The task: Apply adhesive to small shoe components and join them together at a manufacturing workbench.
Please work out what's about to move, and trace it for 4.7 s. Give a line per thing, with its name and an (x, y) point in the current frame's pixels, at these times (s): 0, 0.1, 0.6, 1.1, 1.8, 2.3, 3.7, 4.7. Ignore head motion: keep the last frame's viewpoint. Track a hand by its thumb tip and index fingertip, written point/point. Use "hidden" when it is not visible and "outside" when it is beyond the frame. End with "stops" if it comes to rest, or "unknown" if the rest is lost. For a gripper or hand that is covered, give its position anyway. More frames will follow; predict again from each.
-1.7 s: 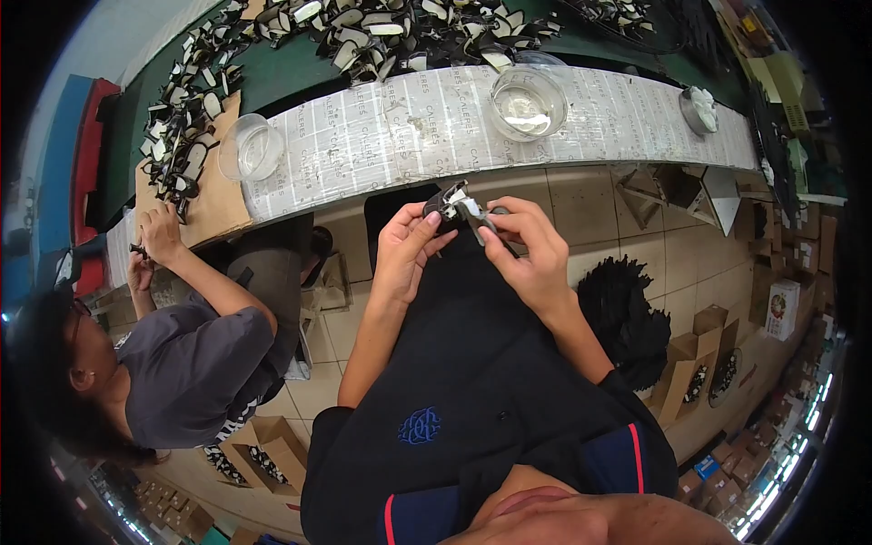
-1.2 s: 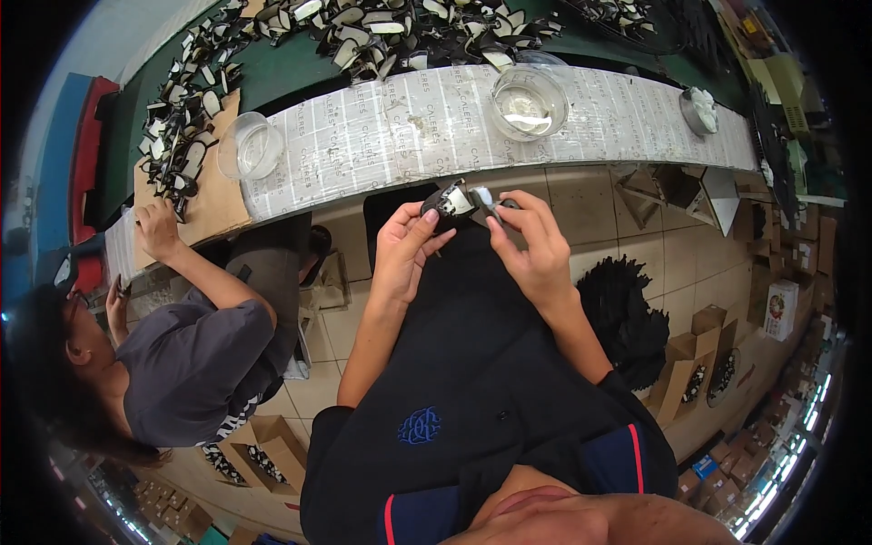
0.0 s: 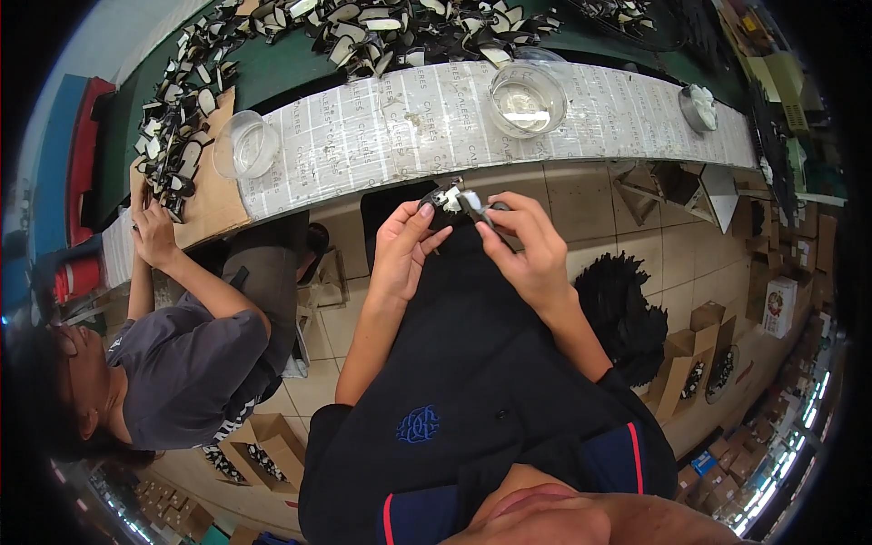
grey adhesive applicator with white tip: (476, 207) (476, 206) (472, 206) (491, 195) (500, 188) (488, 192) (573, 79) (581, 85)
left hand: (424, 207)/(432, 204) (424, 207)/(432, 204) (425, 207)/(433, 204) (437, 212)/(438, 205) (443, 216)/(440, 208) (441, 216)/(441, 210) (421, 20)/(401, 2) (392, 150)/(381, 130)
right hand: (490, 225)/(498, 211) (489, 225)/(496, 210) (486, 225)/(493, 211) (501, 216)/(509, 202) (508, 207)/(517, 193) (501, 211)/(507, 198) (591, 79)/(584, 82) (603, 90)/(597, 89)

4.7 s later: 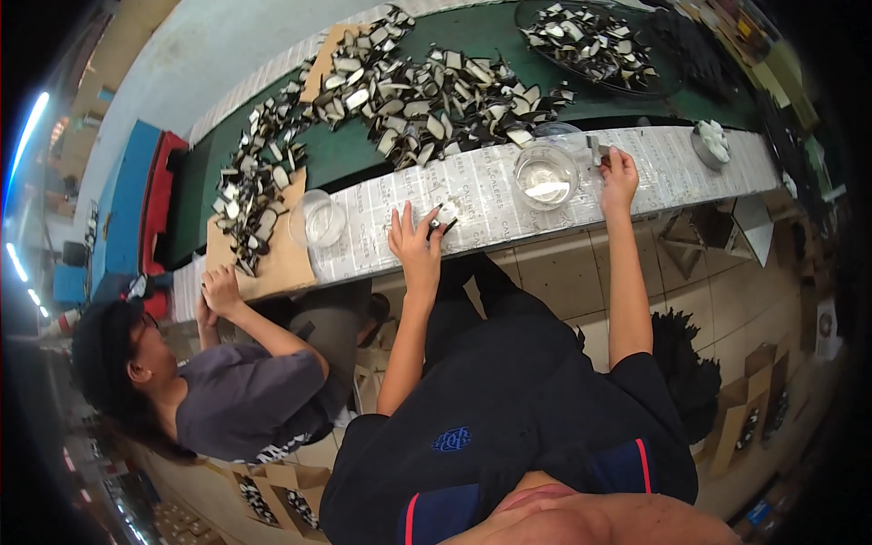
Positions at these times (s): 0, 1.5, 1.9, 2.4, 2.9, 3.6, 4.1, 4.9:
grey adhesive applicator with white tip: (597, 151) (494, 288) (508, 294) (498, 280) (521, 263) (509, 271) (503, 277) (541, 258)
small black and white shoe component: (440, 222) (485, 279) stops
left hand: (438, 228)/(429, 211) (476, 288)/(475, 271) (478, 288)/(477, 271) (483, 291)/(480, 273) (479, 288)/(479, 272) (469, 282)/(474, 272) stops
right hand: (616, 152)/(611, 151) (502, 308)/(507, 294) (516, 308)/(523, 292) (509, 298)/(510, 286) (529, 280)/(535, 267) (518, 289)/(522, 275) (513, 293)/(518, 278) (552, 268)/(559, 254)

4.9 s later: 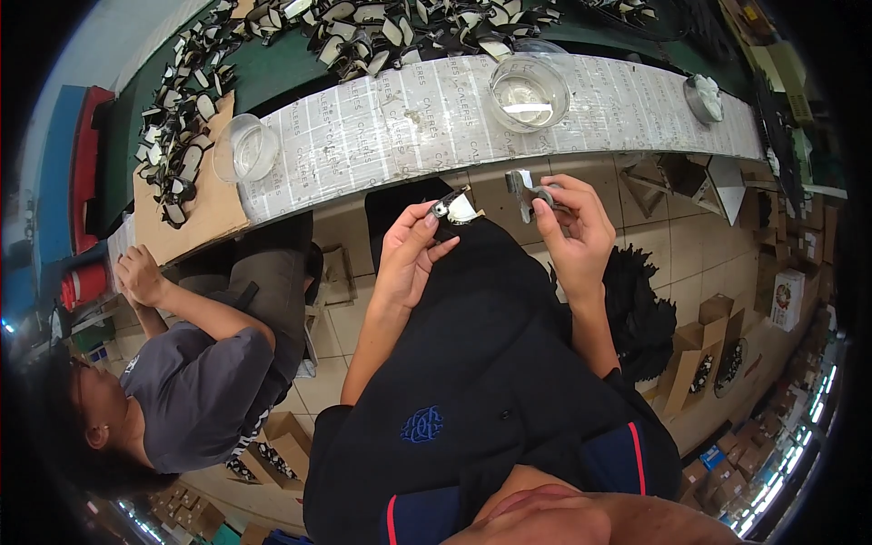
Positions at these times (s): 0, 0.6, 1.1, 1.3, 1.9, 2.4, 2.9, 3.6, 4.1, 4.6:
grey adhesive applicator with white tip: (526, 189) (486, 207) (477, 211) (479, 211) (563, 113) (583, 86) (581, 85) (583, 89) (578, 87) (581, 82)
small black and white shoe component: (456, 207) (460, 214) (459, 214) (460, 213) (428, 195) hidden hidden hidden hidden hidden
small black and white shoe component: hidden hidden hidden hidden hidden hidden (381, 34) (424, 90) (403, 93) (386, 114)
left hand: (430, 217)/(439, 206) (448, 225)/(447, 204) (450, 223)/(449, 205) (448, 222)/(450, 204) (407, 204)/(412, 190) outside (388, 35)/(384, 21) (424, 116)/(436, 96) (400, 92)/(394, 79) (391, 116)/(378, 104)
right hand: (540, 204)/(550, 188) (500, 228)/(505, 211) (495, 230)/(499, 212) (495, 227)/(498, 212) (586, 115)/(582, 111) (603, 89)/(598, 91) (598, 87)/(594, 90) stops

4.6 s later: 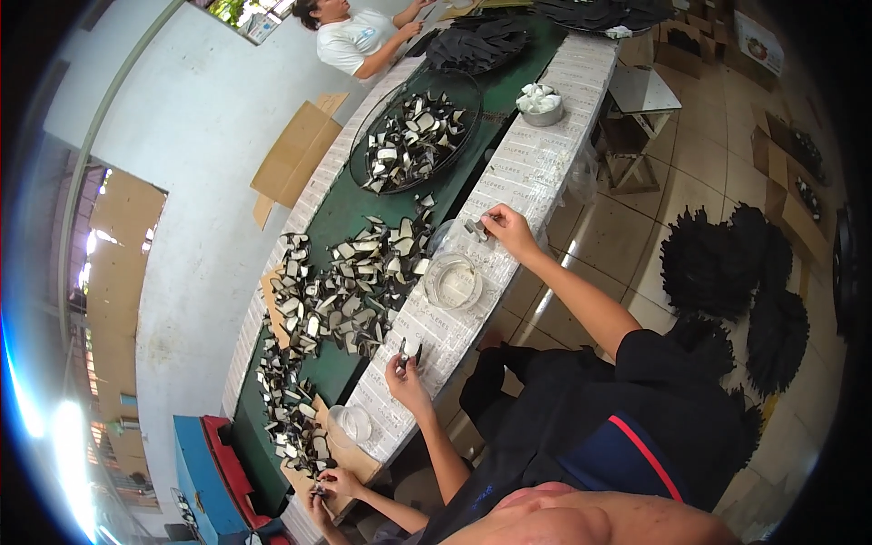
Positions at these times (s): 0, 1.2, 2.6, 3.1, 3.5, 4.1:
grey adhesive applicator with white tip: (477, 228) (465, 385) (465, 366) (469, 358) (464, 371) (469, 358)
small black and white shoe component: (407, 358) (462, 381) (468, 379) stops
left hand: (410, 358)/(399, 356) (462, 391)/(462, 382) stops
right hand: (484, 219)/(487, 219) (486, 393)/(474, 386) (484, 370)/(474, 361) (481, 357)/(478, 346) (478, 374)/(470, 363) (482, 358)/(476, 348)

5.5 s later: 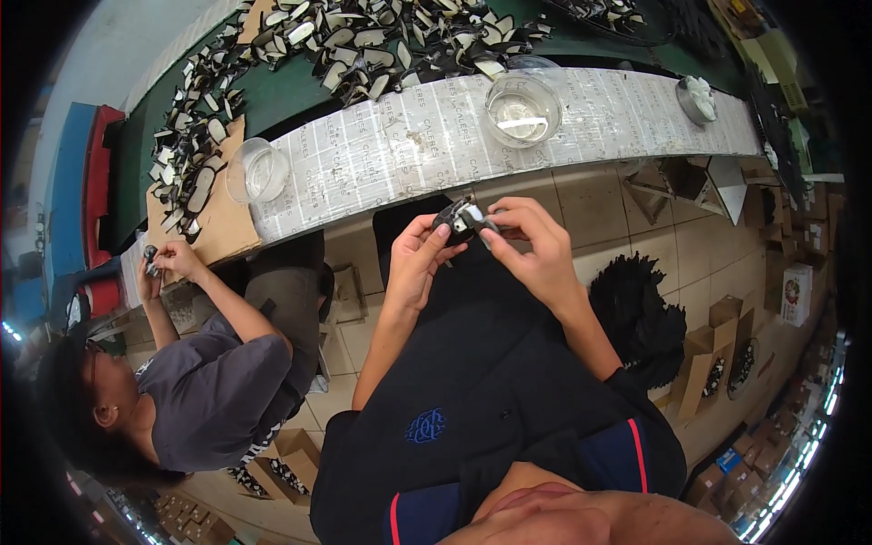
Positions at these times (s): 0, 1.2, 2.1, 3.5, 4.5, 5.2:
grey adhesive applicator with white tip: (478, 219) (574, 193) (546, 192) (515, 198) (462, 233) (483, 217)
small black and white shoe component: hidden hidden (349, 104) (439, 215) (449, 218) (454, 221)
left hand: (442, 225)/(449, 218) outside (347, 105)/(340, 92) (436, 219)/(449, 207) (440, 228)/(443, 222) (442, 230)/(445, 223)
right hand: (492, 233)/(498, 218) (596, 197)/(589, 190) (568, 191)/(561, 187) (533, 204)/(534, 192) (475, 260)/(477, 244) (498, 237)/(504, 220)

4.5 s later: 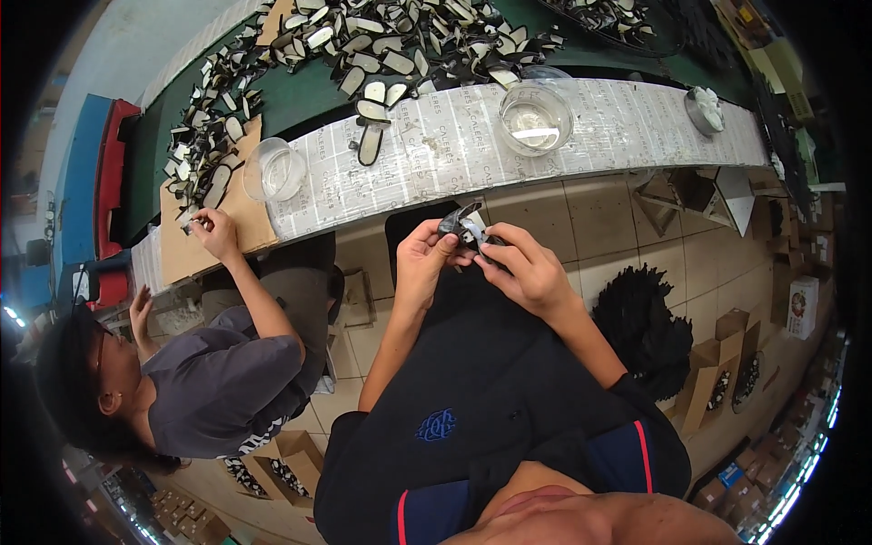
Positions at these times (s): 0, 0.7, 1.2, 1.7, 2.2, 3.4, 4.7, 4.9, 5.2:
grey adhesive applicator with white tip: (476, 237) (496, 222) (486, 221) (498, 214) (477, 225) (508, 207) (538, 212) (541, 206) (533, 205)
left hand: (453, 232)/(456, 226) (455, 234)/(458, 227) (460, 236)/(462, 227) (447, 230)/(456, 230) (446, 228)/(454, 230) (460, 238)/(460, 236) (441, 26)/(418, 4) (387, 128)/(376, 99) (368, 147)/(357, 124)
right hand: (487, 264)/(490, 248) (510, 241)/(516, 225) (499, 241)/(504, 224) (512, 231)/(518, 216) (489, 246)/(496, 229) (515, 227)/(520, 213) (555, 213)/(553, 210) (563, 207)/(562, 205) (554, 204)/(553, 197)

